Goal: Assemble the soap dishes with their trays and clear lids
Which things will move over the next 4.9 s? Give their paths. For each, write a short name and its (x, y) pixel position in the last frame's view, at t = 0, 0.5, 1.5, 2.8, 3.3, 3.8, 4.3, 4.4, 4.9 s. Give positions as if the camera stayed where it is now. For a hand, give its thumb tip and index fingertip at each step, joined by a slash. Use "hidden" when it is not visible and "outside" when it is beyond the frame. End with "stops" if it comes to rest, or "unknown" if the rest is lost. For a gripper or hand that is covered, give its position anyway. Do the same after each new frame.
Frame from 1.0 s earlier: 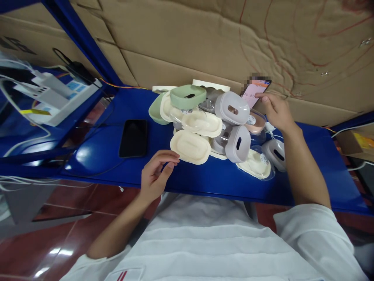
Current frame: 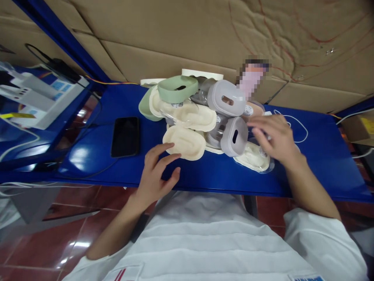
cream soap dish base: (185, 143) (197, 163) (197, 170) (207, 175) (207, 172) hidden hidden hidden hidden
cream soap dish base: hidden (181, 130) (171, 146) stops
gray slotted soap tray: (234, 137) (235, 135) (223, 164) (207, 173) stops
clear lid with sticker: (257, 157) (257, 157) (257, 157) (257, 157) (253, 152) (205, 170) stops
left hand: (178, 166)/(181, 157) (189, 178)/(196, 177) (168, 162)/(171, 158) (195, 191)/(200, 183) (192, 184)/(197, 168) stops
right hand: (253, 130)/(246, 125) (231, 153)/(233, 144) (234, 190)/(233, 183) (225, 189)/(222, 176) (253, 172)/(261, 157) (213, 192)/(212, 175) stops

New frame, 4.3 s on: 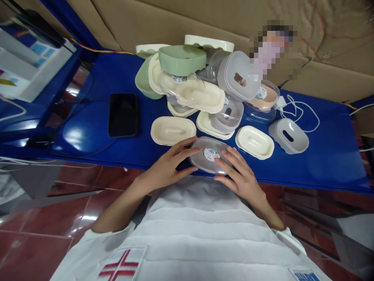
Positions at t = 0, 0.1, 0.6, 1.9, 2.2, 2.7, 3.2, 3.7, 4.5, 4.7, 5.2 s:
cream soap dish base: (174, 130) (174, 130) (174, 130) (191, 146) (192, 146) (195, 146) (198, 152) (205, 154) (206, 153) (206, 152) (210, 153)
gray slotted soap tray: (209, 156) (209, 157) (209, 157) (322, 144) (324, 147) stops
gray slotted soap tray: (240, 76) (240, 76) (240, 76) (240, 76) (240, 76) (241, 74) (219, 146) (205, 151) (206, 152) (206, 151) (212, 152)
clear lid with sticker: (210, 155) (210, 154) (210, 155) (324, 141) (326, 145) stops
clear lid with sticker: (181, 86) (181, 86) (181, 86) (181, 86) (181, 86) (181, 86) (181, 86) (181, 86) (181, 86) (177, 87) (197, 136)
left hand: (196, 168)/(203, 150) (196, 168)/(202, 149) (195, 168)/(202, 151) (194, 172)/(202, 169) (185, 163)/(195, 161) (189, 164)/(196, 160) (195, 176)/(201, 177) (195, 167)/(201, 163) (182, 125)/(189, 109) (182, 105)/(187, 88) (194, 159)/(209, 152)
right hand: (216, 177)/(217, 160) (216, 177)/(216, 159) (216, 177)/(215, 161) (303, 146)/(337, 142) (283, 133)/(290, 120) (246, 99)/(248, 92) (225, 168)/(222, 165) (215, 168)/(206, 163) (214, 169)/(206, 164) (214, 168)/(207, 163) (219, 172)/(231, 165)

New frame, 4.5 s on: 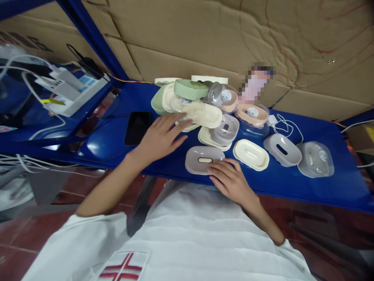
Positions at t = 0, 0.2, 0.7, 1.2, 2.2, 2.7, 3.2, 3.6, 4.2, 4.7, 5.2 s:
cream soap dish base: (251, 155) (251, 155) (251, 155) (251, 155) (251, 155) (251, 155) (251, 155) (251, 155) (227, 172) (220, 173) (219, 179)
gray slotted soap tray: (205, 160) (205, 159) (209, 159) (208, 159) (208, 160) (246, 157) (346, 168) (337, 163) stops
gray slotted soap tray: (282, 150) (282, 150) (282, 150) (282, 150) (282, 150) (282, 150) (282, 150) (282, 150) (280, 148) (254, 158) (217, 163)
clear lid with sticker: (183, 105) (184, 107) (197, 144) (206, 155) (208, 157) (249, 154) (348, 165) (339, 161) stops
left hand: (186, 137)/(192, 124) (186, 121)/(191, 108) (194, 165)/(206, 158) (205, 176)/(212, 167) (197, 171)/(201, 163) (194, 175)/(197, 154) (195, 161)/(200, 152) (197, 162)/(204, 155) (204, 180)/(216, 172) (204, 178)/(215, 178) (206, 178)/(215, 176)
right hand: (212, 177)/(205, 172) (213, 176)/(206, 171) (217, 180)/(225, 170) (218, 173)/(219, 157) (223, 175)/(224, 158) (251, 175)/(271, 155) (326, 164)/(360, 166) (317, 174)/(312, 165) (274, 159)/(288, 149) (257, 176)/(258, 169) (218, 189)/(216, 177)

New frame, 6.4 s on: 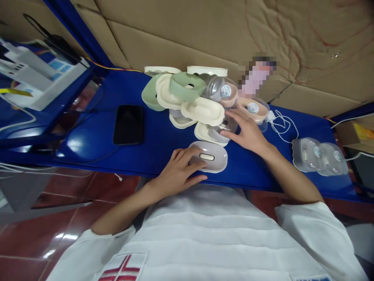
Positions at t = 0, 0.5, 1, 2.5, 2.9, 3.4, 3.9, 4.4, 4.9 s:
cream soap dish base: (202, 111) (202, 111) (202, 111) (202, 111) (202, 135) (207, 141) (206, 152) (198, 145) (202, 157)
gray slotted soap tray: (207, 157) (207, 161) (211, 165) (211, 165) (244, 167) (339, 139) (315, 126) (311, 128) (311, 128)
gray slotted soap tray: (227, 126) (227, 126) (227, 126) (227, 126) (227, 126) (227, 126) (227, 126) (242, 146) (218, 154)
clear lid with sticker: (222, 129) (254, 147) (211, 163) (211, 162) (245, 165) (341, 136) (317, 124) (313, 126) (313, 126)
left hand: (205, 175)/(206, 166) (201, 174)/(205, 166) (201, 177)/(205, 152) (202, 179)/(207, 155) (199, 171)/(205, 152) (200, 168)/(207, 152) (198, 167)/(201, 165) (192, 160)/(194, 157) (198, 171)/(208, 163)
right hand: (220, 134)/(223, 112) (257, 162)/(263, 143) (219, 183)/(221, 163) (218, 182)/(220, 164) (248, 183)/(255, 165) (329, 146)/(357, 141) (311, 122)/(332, 123) (240, 162)/(238, 152) (212, 177)/(208, 166)

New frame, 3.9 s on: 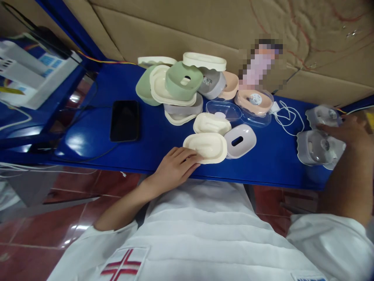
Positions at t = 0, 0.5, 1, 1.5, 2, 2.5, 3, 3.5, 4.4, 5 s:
cream soap dish base: (205, 148) (195, 141) (199, 154) (207, 156) (209, 156) (211, 157) hidden hidden hidden hidden
gray slotted soap tray: (239, 140) (243, 141) (217, 151) (207, 153) (209, 155) (210, 155) (211, 153) (212, 154) (330, 122) hidden
clear lid with sticker: (224, 111) (224, 111) (224, 111) (224, 111) (228, 110) (206, 145) (210, 149) (213, 150) (333, 118) hidden
left hand: (198, 163)/(201, 161) (191, 155)/(193, 152) (198, 167)/(208, 159) (203, 170)/(204, 164) (200, 169)/(204, 164) (201, 167)/(209, 153) (199, 164)/(208, 151) (198, 164)/(209, 151) (199, 170)/(209, 157) (198, 169)/(208, 160)
right hand: (320, 114)/(343, 114) (242, 157)/(240, 147) (213, 173)/(209, 162) (214, 173)/(207, 159) (239, 123)/(237, 122) (228, 139)/(224, 133) (220, 172)/(222, 152) (221, 173)/(225, 156) (289, 153)/(336, 130) unknown

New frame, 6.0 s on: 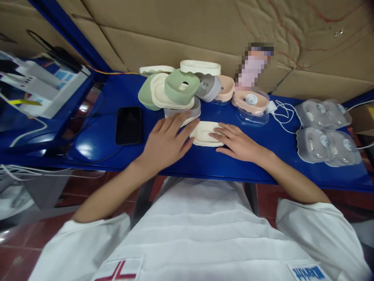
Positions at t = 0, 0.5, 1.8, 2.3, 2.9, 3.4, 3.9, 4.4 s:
cream soap dish base: (207, 133) (210, 140) (206, 143) (207, 143) (207, 144) hidden hidden hidden
green slotted soap tray: (182, 86) (183, 90) (207, 142) (208, 141) (208, 143) stops
clear lid with sticker: (206, 86) (206, 86) (206, 86) (208, 86) (236, 82) (211, 142) stops
left hand: (193, 138)/(201, 121) (188, 113)/(184, 101) (200, 156)/(200, 153) (199, 156)/(200, 153) (198, 156)/(200, 153) (200, 158)/(201, 135) (198, 156)/(199, 140) (197, 155)/(199, 141)
right hand: (216, 150)/(208, 135) (220, 153)/(216, 127) (216, 101)/(219, 77) (199, 99)/(213, 58) (244, 96)/(248, 78) (225, 160)/(221, 142) (222, 161)/(212, 148) (217, 163)/(212, 143)

